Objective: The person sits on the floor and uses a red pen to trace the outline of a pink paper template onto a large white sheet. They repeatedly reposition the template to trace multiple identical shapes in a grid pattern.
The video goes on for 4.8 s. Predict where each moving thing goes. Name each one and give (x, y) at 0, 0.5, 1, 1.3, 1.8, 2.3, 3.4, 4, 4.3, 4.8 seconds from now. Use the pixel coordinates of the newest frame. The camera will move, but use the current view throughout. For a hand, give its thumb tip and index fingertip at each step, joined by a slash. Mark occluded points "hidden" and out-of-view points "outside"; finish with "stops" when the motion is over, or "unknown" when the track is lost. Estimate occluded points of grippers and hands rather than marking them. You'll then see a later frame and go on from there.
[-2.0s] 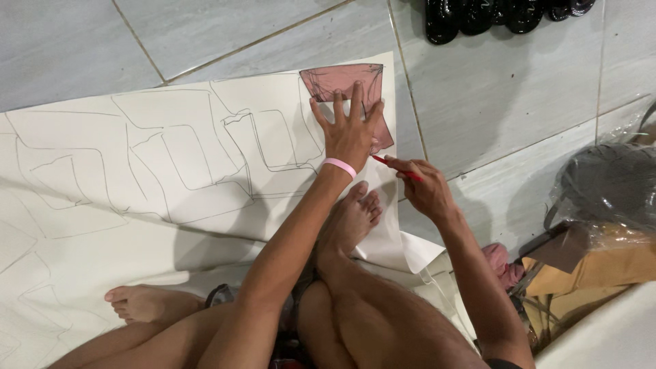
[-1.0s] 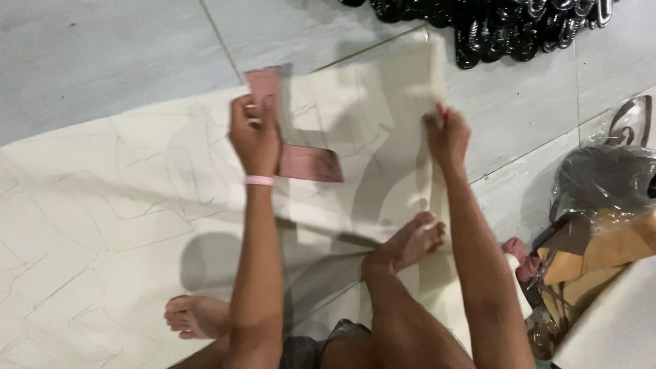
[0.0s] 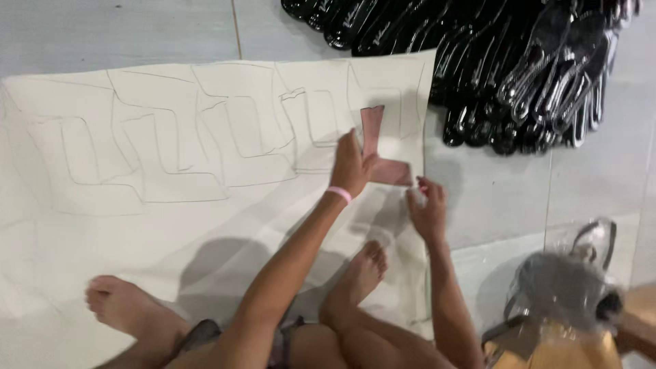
pink L-shaped paper template: (375, 164) (365, 159) (366, 154) (366, 153) (365, 155) (365, 155) (365, 155) (358, 137) (361, 126) (365, 134)
red pen: (423, 184) (420, 176) (423, 171) (422, 170) (423, 172) (424, 173) (424, 172) (405, 142) (370, 161) (362, 99)
left hand: (372, 151)/(351, 126) (354, 176)/(350, 133) (352, 160)/(350, 123) (354, 160)/(350, 121) (353, 164)/(348, 124) (353, 165)/(350, 121) (356, 166)/(351, 122) (362, 164)/(365, 153) (365, 167)/(369, 145) (375, 152)/(372, 140)
right hand: (408, 190)/(420, 176) (395, 178)/(409, 161) (398, 173)/(411, 156) (398, 173)/(410, 156) (399, 176)/(410, 158) (399, 175)/(413, 160) (397, 177)/(409, 162) (405, 145)/(398, 137) (380, 166)/(370, 167) (368, 106)/(360, 101)

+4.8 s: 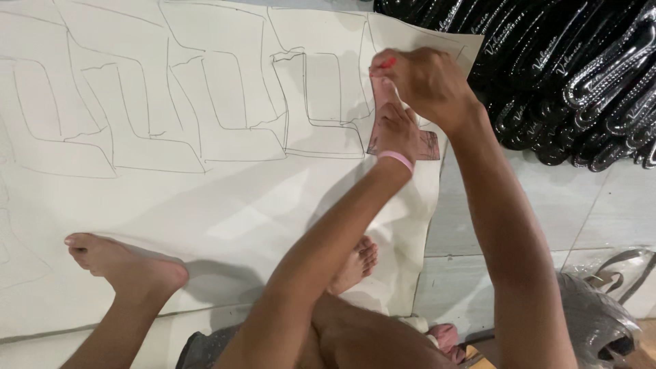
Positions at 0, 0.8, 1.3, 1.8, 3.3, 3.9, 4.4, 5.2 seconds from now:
pink L-shaped paper template: (385, 105) (390, 139) (396, 137) (384, 133) (158, 93) (132, 158) (143, 166) outside
red pen: (385, 65) (424, 86) (466, 152) (420, 182) (354, 194) (362, 205) (388, 217) (296, 271)
left hand: (393, 129)/(393, 113) (375, 120)/(378, 110) (393, 134)/(398, 133) (370, 129)/(393, 116) (184, 129)/(147, 136) (152, 192)/(134, 187) (166, 194)/(149, 189) outside
right hand: (390, 75)/(382, 67) (424, 90)/(410, 78) (464, 155)/(460, 146) (426, 180)/(414, 172) (398, 209)/(396, 203) (360, 206)/(363, 199) (378, 213)/(385, 208) (288, 271)/(295, 264)

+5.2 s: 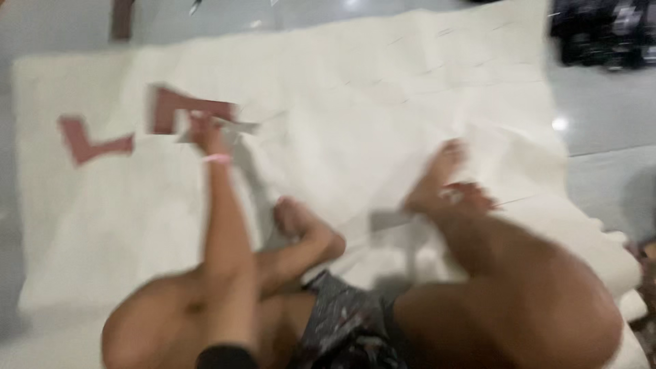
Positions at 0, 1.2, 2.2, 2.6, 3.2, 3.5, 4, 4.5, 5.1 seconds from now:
pink L-shaped paper template: (176, 106) (191, 41) (191, 41) hidden hidden hidden hidden hidden hidden
pink-purple L-shaped template with writing: (84, 150) hidden (331, 121) (330, 129) (330, 130) (330, 130) (329, 129) (330, 129) (333, 132)
red pen: (461, 192) (446, 241) (415, 165) (370, 148) (371, 151) (370, 150) (370, 150) (371, 150) (352, 132)
right hand: (454, 193)/(458, 188) (423, 246)/(424, 236) (396, 170)/(400, 154) (351, 181)/(346, 138) (352, 184)/(346, 144) (350, 184)/(345, 143) (349, 183)/(344, 143) (351, 183)/(346, 142) (355, 132)/(343, 126)

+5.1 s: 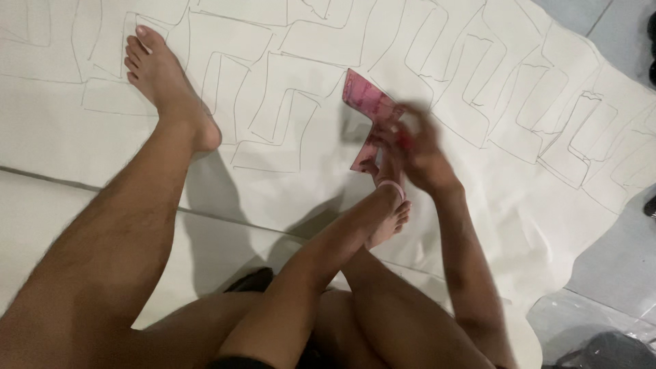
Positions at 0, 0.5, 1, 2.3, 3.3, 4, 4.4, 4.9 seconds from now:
pink-purple L-shaped template with writing: (381, 109) (384, 110) (381, 112) (384, 110) (356, 87) (374, 104) (377, 107) (378, 109)
red pen: (404, 141) (453, 129) (402, 165) (366, 156) hidden (368, 62) (422, 114) (391, 164)
left hand: (401, 151)/(412, 125) (384, 143)/(396, 120) (357, 161)/(366, 117) (396, 170)/(407, 154) (396, 147)/(399, 130) (377, 143)/(383, 125) (370, 141)/(381, 121) (357, 144)/(376, 127)
right hand: (407, 142)/(400, 127) (428, 134)/(417, 132) (369, 177)/(389, 145) (377, 162)/(372, 166) (353, 104)/(358, 102) (371, 68)/(370, 65) (424, 118)/(419, 110) (393, 159)/(393, 151)

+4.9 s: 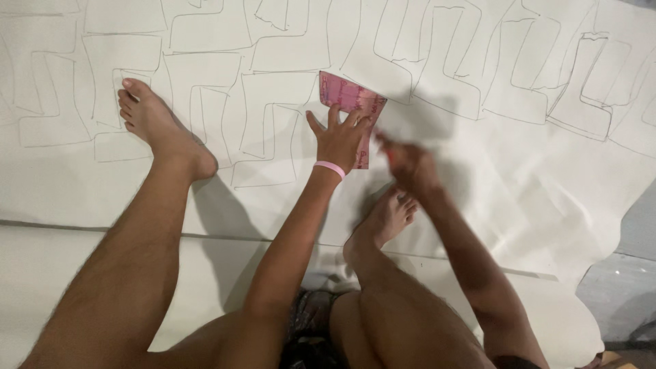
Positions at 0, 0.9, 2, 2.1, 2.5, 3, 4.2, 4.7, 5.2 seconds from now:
pink-purple L-shaped template with writing: (365, 104) (366, 102) (329, 163) (330, 164) (330, 166) (330, 165) (338, 168) (335, 147) (336, 148)
red pen: (390, 155) (399, 199) (392, 192) (392, 189) (389, 193) (390, 194) (393, 191) (382, 167) (369, 140)
left hand: (351, 142)/(367, 122) (350, 147)/(371, 134) (311, 178)/(311, 137) (313, 180)/(317, 141) (315, 182)/(319, 145) (314, 176)/(320, 144) (330, 160)/(329, 134) (336, 167)/(348, 141) (348, 165)/(350, 142)
right hand: (390, 149)/(389, 142) (402, 203)/(396, 192) (362, 204)/(376, 176) (362, 202)/(374, 174) (365, 195)/(372, 174) (365, 193)/(371, 174) (372, 187)/(380, 170) (335, 178)/(328, 174) (338, 157)/(338, 150)

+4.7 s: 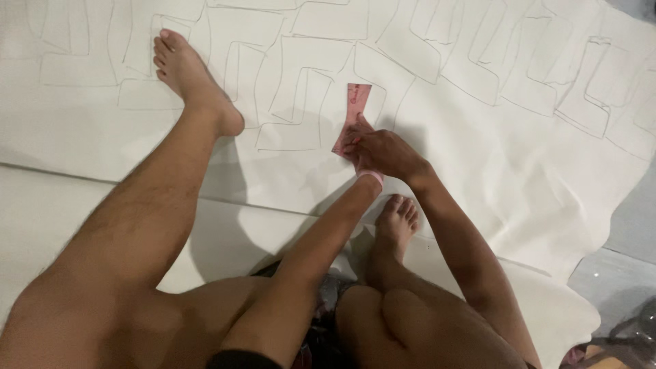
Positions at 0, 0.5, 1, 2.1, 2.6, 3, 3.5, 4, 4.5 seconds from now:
pink-purple L-shaped template with writing: (352, 128) (352, 130) (352, 123) (354, 147) (353, 146) (343, 141) (454, 132) (442, 116) (437, 114)
red pen: (399, 148) (391, 118) (383, 83) (354, 182) (415, 186) (428, 202) (462, 182) (455, 167) (452, 166)
left hand: (351, 148)/(364, 124) (362, 147)/(367, 126) (370, 134)/(362, 118) (344, 140)/(353, 143) (338, 141)/(353, 135) (328, 136)/(346, 126) (440, 155)/(422, 138) (401, 143)/(401, 107) (388, 130)/(397, 105)
right hand: (356, 152)/(348, 148) (358, 134)/(358, 128) (380, 87)/(374, 86) (354, 183)/(349, 174) (407, 187)/(401, 179) (428, 203)/(424, 194) (454, 184)/(461, 176) (417, 180)/(444, 147) (415, 177)/(440, 145)

